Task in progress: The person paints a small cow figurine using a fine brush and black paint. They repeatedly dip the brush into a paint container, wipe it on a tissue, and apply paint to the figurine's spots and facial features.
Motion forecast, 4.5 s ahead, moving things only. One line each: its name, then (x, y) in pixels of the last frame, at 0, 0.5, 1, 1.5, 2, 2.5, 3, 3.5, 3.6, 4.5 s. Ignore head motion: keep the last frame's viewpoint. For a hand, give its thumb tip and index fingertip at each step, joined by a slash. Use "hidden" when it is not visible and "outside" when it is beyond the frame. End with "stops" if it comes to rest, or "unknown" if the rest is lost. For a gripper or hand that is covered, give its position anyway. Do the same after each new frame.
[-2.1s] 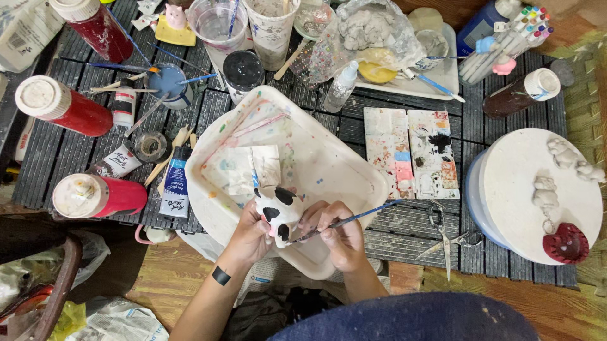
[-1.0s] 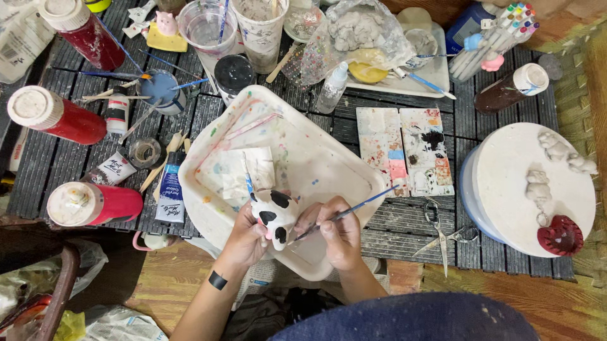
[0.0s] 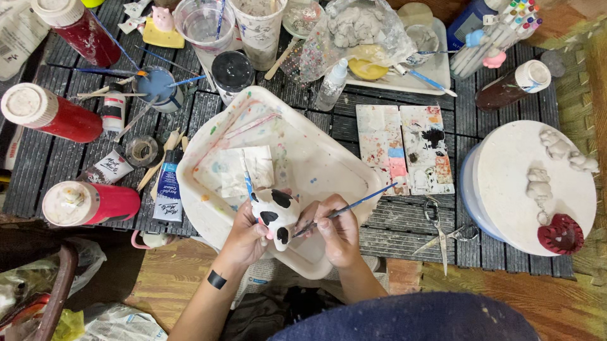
black and white cow figurine: (276, 214) (276, 214) (277, 215) (276, 215) (277, 214) (279, 214) (288, 215) (301, 208) stops
fine blue paintbrush: (342, 210) (342, 213) (344, 212) (345, 216) (347, 216) (381, 210) (385, 231) (374, 256) (346, 256) (345, 248)
blue sculpting tool with white tips: (249, 184) (248, 184) (248, 185) (248, 185) (249, 185) (246, 190) (240, 203) (259, 212) (261, 211) (263, 209)
left hand: (263, 226)/(283, 192) (262, 225)/(282, 192) (262, 226)/(277, 190) (263, 227)/(281, 192) (264, 227)/(278, 191) (279, 233)/(272, 201) (291, 230)/(260, 214) (306, 225)/(277, 213) (306, 226)/(287, 201) (307, 227)/(288, 203)
right hand: (324, 219)/(321, 216) (324, 224)/(320, 219) (323, 222)/(320, 218) (329, 224)/(325, 221) (328, 222)/(326, 222) (366, 209)/(362, 208) (371, 227)/(371, 222) (330, 234)/(341, 231) (306, 234)/(318, 230) (309, 228)/(313, 223)

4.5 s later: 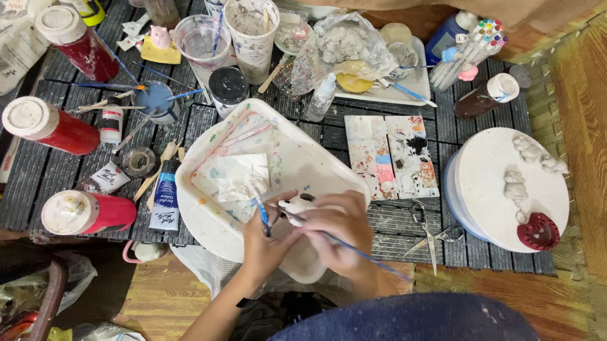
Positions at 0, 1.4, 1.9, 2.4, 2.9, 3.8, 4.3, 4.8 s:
black and white cow figurine: (298, 207) (274, 213) (275, 215) (275, 215) (264, 208) (283, 198) stops
fine blue paintbrush: (343, 244) (354, 218) (355, 217) (359, 221) (368, 237) (355, 249) (350, 245) (358, 245)
blue sculpting tool with white tips: (262, 211) (231, 207) (232, 207) (232, 207) (237, 202) (281, 226) stops
left hand: (305, 228)/(286, 205) (278, 227)/(250, 215) (283, 231)/(253, 216) (282, 232)/(253, 215) (263, 220)/(257, 198) (276, 196)/(300, 185) (273, 198)/(278, 208) (271, 194)/(288, 195)
right hand: (308, 226)/(312, 222) (341, 220)/(338, 220) (339, 218)/(337, 219) (349, 219)/(347, 218) (345, 231)/(349, 226) (328, 227)/(333, 223) (323, 223)/(327, 220) (329, 220)/(329, 218)

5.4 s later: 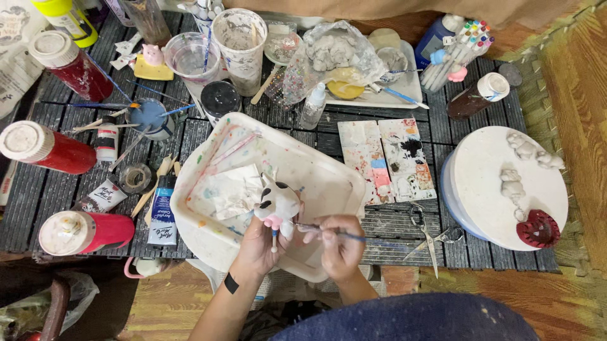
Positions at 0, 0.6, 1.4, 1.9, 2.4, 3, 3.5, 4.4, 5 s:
black and white cow figurine: (279, 205) (284, 204) (286, 206) (287, 206) (284, 205) (284, 208) (285, 209) (236, 216) (252, 227)
fine blue paintbrush: (349, 236) (340, 221) (341, 234) (341, 239) (356, 233) (367, 234) (373, 226) (373, 225) (356, 252)
blue sculpting tool with white tips: (275, 234) (276, 234) (276, 235) (276, 234) (275, 230) (261, 199) (262, 200) (262, 206) (258, 190)
left hand: (256, 204)/(269, 218) (259, 206)/(275, 218) (263, 207)/(278, 212) (265, 207)/(287, 202) (268, 210)/(283, 207) (278, 217)/(280, 209) (277, 220)/(281, 208) (238, 206)/(261, 206) (244, 216)/(268, 207)
right hand: (326, 228)/(324, 221) (314, 218)/(316, 212) (313, 229)/(315, 222) (311, 233)/(316, 224) (326, 226)/(328, 220) (347, 228)/(345, 223) (356, 219)/(351, 217) (356, 219)/(353, 216) (333, 246)/(335, 241)

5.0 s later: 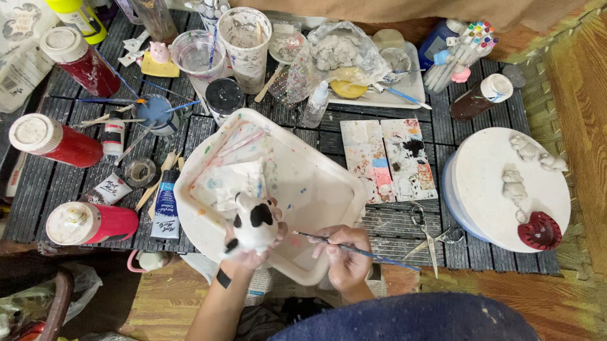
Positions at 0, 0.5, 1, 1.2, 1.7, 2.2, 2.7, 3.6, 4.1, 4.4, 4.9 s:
black and white cow figurine: (253, 224) (269, 231) (270, 207) (270, 207) (271, 209) (273, 210) (274, 211) (280, 215) stops
fine blue paintbrush: (356, 250) (375, 234) (369, 227) (367, 228) (363, 231) (360, 232) (360, 229) (332, 220) (329, 228) (340, 229) (346, 257)
blue sculpting tool with white tips: (260, 188) (231, 211) (236, 214) (237, 213) (239, 212) (245, 208) (246, 206) (263, 209) stops
left hand: (245, 213)/(269, 205) (266, 241)/(247, 219) (280, 218)/(251, 196) (279, 218)/(248, 199) (282, 219)/(253, 199) (284, 220)/(256, 203) (286, 222)/(258, 199) (294, 227)/(266, 204) stops
right hand: (333, 244)/(334, 238) (357, 227)/(358, 221) (353, 218)/(354, 213) (350, 218)/(352, 213) (342, 221)/(347, 216) (339, 221)/(343, 217) (333, 222)/(336, 222) (305, 208)/(303, 203) (300, 214)/(300, 211) (313, 215)/(310, 213) (316, 242)/(327, 240)

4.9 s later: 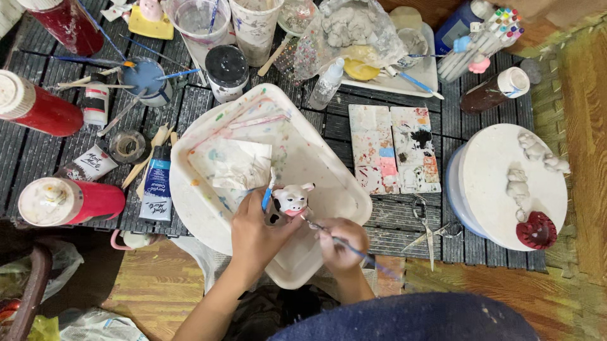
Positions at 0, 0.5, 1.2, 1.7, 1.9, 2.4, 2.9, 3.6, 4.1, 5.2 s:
fine blue paintbrush: (353, 249) (350, 256) (353, 250) (353, 249) (354, 249) (358, 251) (376, 239) (342, 256) (341, 257) (365, 240)
blue sculpting tool with white tips: (268, 193) (272, 195) (272, 196) (272, 197) (273, 197) (272, 196) (260, 194) (261, 194) (262, 195) (255, 201)
right hand: (322, 231)/(334, 230) (312, 228)/(329, 229) (315, 225)/(331, 226) (316, 225)/(331, 224) (316, 223)/(331, 224) (321, 227)/(335, 227) (355, 224)/(363, 220) (309, 228)/(325, 228) (310, 226)/(324, 227) (360, 210)/(355, 197)

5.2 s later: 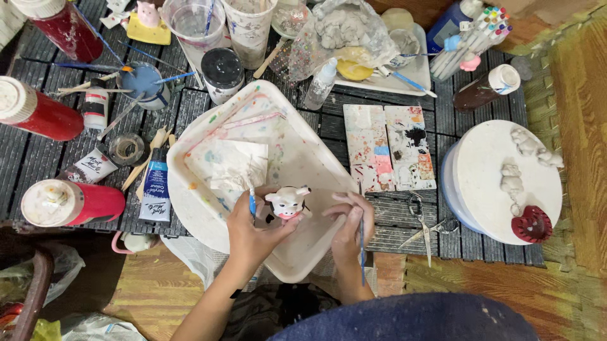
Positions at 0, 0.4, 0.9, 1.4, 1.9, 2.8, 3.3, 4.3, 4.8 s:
black and white cow figurine: (287, 204) (285, 204) (284, 204) (288, 202) (293, 197) (284, 182) (280, 180) (290, 189) (301, 189)
fine blue paintbrush: (361, 237) (358, 233) (357, 235) (363, 238) (364, 230) (371, 226) (366, 227) stops
blue sculpting tool with white tips: (252, 201) (245, 204) (243, 204) (252, 189) (268, 238) (243, 163) (253, 176) (248, 176) (282, 182)
left hand: (298, 217)/(270, 191) (294, 217)/(264, 206) (294, 217)/(270, 195) (296, 217)/(274, 191) (293, 209)/(264, 214) (289, 191)/(260, 180) (266, 178)/(273, 177) (295, 201)/(269, 188) (307, 203)/(291, 172)
right hand: (357, 208)/(351, 195) (349, 205)/(348, 194) (344, 205)/(341, 195) (348, 203)/(346, 194) (348, 200)/(346, 193) (364, 196)/(357, 189) (359, 197)/(351, 189) (361, 198)/(354, 187) (357, 202)/(353, 191)

